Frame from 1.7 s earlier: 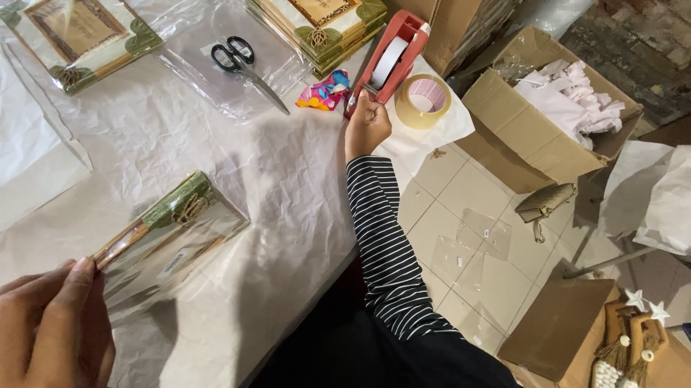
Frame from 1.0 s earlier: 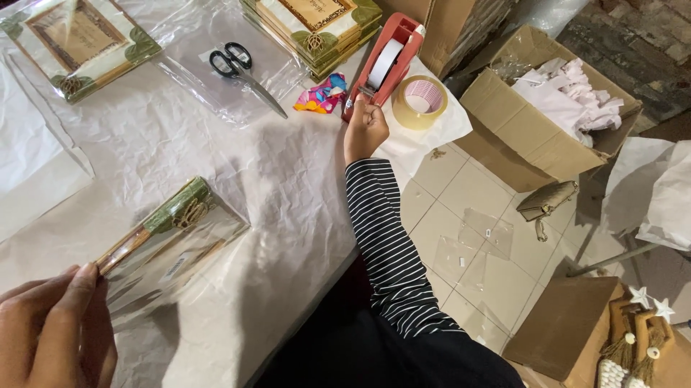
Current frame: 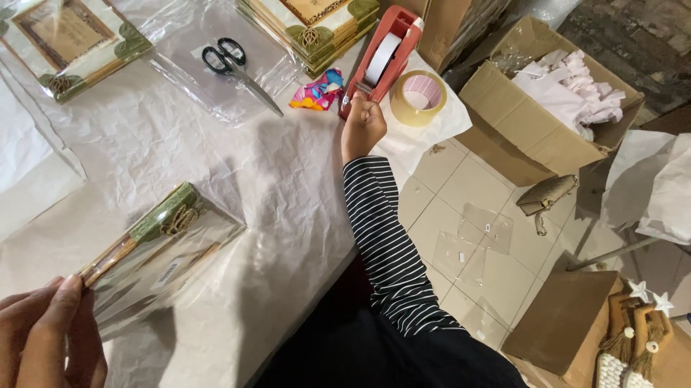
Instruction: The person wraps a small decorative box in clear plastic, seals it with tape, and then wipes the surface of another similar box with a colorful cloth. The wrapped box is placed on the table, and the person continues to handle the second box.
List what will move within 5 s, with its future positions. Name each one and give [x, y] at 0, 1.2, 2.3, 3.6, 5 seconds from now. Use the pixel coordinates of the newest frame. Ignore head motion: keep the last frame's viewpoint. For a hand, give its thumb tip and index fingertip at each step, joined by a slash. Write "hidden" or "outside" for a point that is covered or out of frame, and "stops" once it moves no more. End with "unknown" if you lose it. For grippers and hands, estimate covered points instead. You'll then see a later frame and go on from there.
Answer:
plastic-wrapped green and white photo frame: [153, 262] [154, 263] [152, 263] [118, 305] [86, 302]
strip of clear tape: hidden hidden hidden [283, 112] [34, 236]
left hand: [80, 292]/[79, 275] [80, 294]/[81, 276] [76, 292]/[77, 272] [64, 322]/[55, 331] [27, 310]/[30, 297]
right hand: [360, 94]/[352, 111] [365, 96]/[352, 103] [365, 97]/[350, 103] [268, 124]/[262, 119] [39, 252]/[16, 237]

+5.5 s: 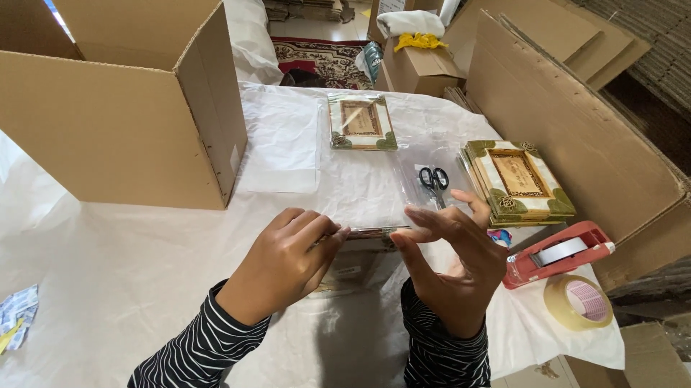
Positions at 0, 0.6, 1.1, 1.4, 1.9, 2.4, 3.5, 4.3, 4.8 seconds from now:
plastic-wrapped green and white photo frame: [358, 254] [359, 255] [351, 256] [353, 254] [353, 254] [356, 252] [358, 251] [360, 259] [367, 266]
strip of clear tape: [402, 225] [383, 229] [367, 246] [362, 235] [354, 231] [352, 233] [353, 231] [358, 235] hidden
left hand: [341, 238]/[342, 233] [341, 240]/[341, 234] [336, 240]/[340, 233] [336, 240]/[341, 236] [331, 239]/[333, 245] [344, 254]/[339, 242] [343, 240]/[341, 238] [344, 250]/[351, 239] [352, 256]/[342, 253]
right hand: [394, 227]/[410, 215] [377, 234]/[391, 214] [383, 254]/[381, 252] [374, 244]/[381, 240] [363, 235]/[367, 231] [361, 237]/[361, 233] [360, 226]/[360, 225] [357, 226]/[363, 228] [355, 244]/[367, 248]

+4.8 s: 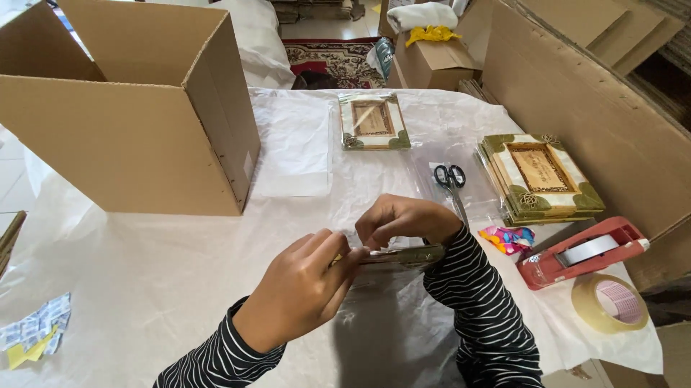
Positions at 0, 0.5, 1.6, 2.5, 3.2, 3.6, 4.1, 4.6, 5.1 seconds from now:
plastic-wrapped green and white photo frame: [378, 269] [381, 272] [367, 272] [346, 238] [323, 196] [333, 180] [339, 157] [348, 135] [375, 109]
left hand: [361, 261]/[351, 258] [357, 259]/[352, 249] [353, 261]/[360, 249] [312, 194]/[306, 173] [263, 165]/[260, 164] [305, 178]/[295, 170] [325, 196]/[319, 191] [345, 212]/[341, 191] [370, 250]/[368, 228]
right hand: [365, 247]/[378, 251] [389, 207]/[381, 214] [367, 266]/[364, 244] [391, 206]/[387, 187] [363, 223]/[367, 220] [367, 197]/[377, 201] [385, 183]/[376, 171] [382, 159]/[387, 162] [393, 126]/[397, 133]

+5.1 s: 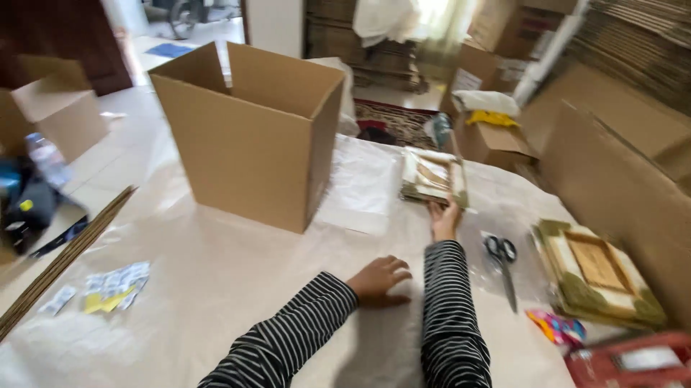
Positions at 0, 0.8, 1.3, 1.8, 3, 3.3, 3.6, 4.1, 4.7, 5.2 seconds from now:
green and white photo frame: [600, 266] [600, 266] [600, 266] [600, 266] [598, 263] [606, 262] [615, 235] [539, 183] [485, 188] [461, 198]
right hand: [446, 193]/[448, 200] [443, 196]/[475, 205] [441, 196]/[458, 196] [443, 187]/[455, 185] [587, 277]/[638, 301] [598, 269]/[645, 290] [600, 248]/[658, 263] [564, 217]/[629, 205] [515, 212]/[576, 180] [501, 218]/[556, 180]

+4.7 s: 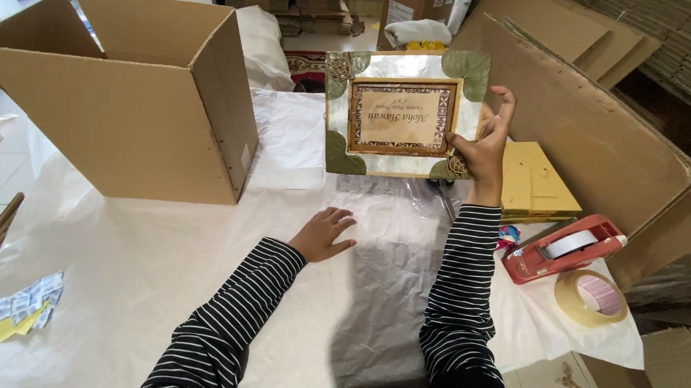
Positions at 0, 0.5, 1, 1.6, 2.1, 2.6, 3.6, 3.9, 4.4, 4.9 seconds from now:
green and white photo frame: [405, 115] [380, 131] [366, 202] [363, 281] [362, 264] [363, 261] [356, 261] [356, 259] [351, 236] [352, 226]
colorful cloth: [507, 236] [507, 236] [507, 236] [507, 236] [481, 233] [465, 226] [422, 205] [408, 210] [405, 200] [401, 208]
left hand: [355, 243]/[353, 225] [354, 244]/[354, 223] [325, 219]/[328, 209] [346, 262]/[348, 254] [340, 245]/[341, 244] [339, 244]/[340, 244] [332, 240]/[330, 243] [333, 239]/[332, 242] [316, 227]/[319, 227] [293, 235]/[304, 230]
right hand: [441, 135]/[492, 88] [425, 144]/[471, 91] [403, 198]/[423, 147] [395, 239]/[400, 206] [481, 234]/[494, 226] [497, 212]/[501, 215] [426, 210]/[427, 202] [412, 214]/[412, 207] [410, 207]/[407, 204] [397, 215]/[401, 209]

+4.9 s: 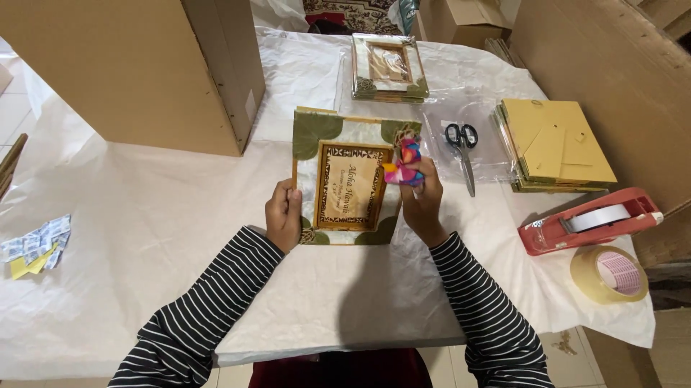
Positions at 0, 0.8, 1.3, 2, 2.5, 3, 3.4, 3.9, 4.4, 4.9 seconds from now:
green and white photo frame: [352, 183] [348, 191] [350, 192] [349, 194] [351, 196] [339, 204] [344, 196] [346, 197] [386, 176] [388, 182]
colorful cloth: [405, 166] [395, 190] [401, 197] [410, 194] [452, 195] [315, 185] [320, 171] [331, 174] [404, 147] [405, 151]
left hand: [291, 190]/[302, 184] [301, 201]/[296, 188] [305, 205]/[296, 191] [310, 205]/[298, 189] [310, 208]/[298, 192] [308, 209]/[295, 192] [307, 207]/[294, 189] [307, 206]/[297, 186] [283, 85]/[253, 56] [366, 104]/[361, 46]
right hand: [402, 173]/[407, 168] [385, 201]/[402, 192] [390, 192]/[403, 198] [397, 186]/[405, 175] [453, 194]/[460, 160] [323, 170]/[321, 132] [328, 166]/[321, 140] [338, 172]/[327, 141] [394, 141]/[399, 110] [391, 149]/[389, 114]

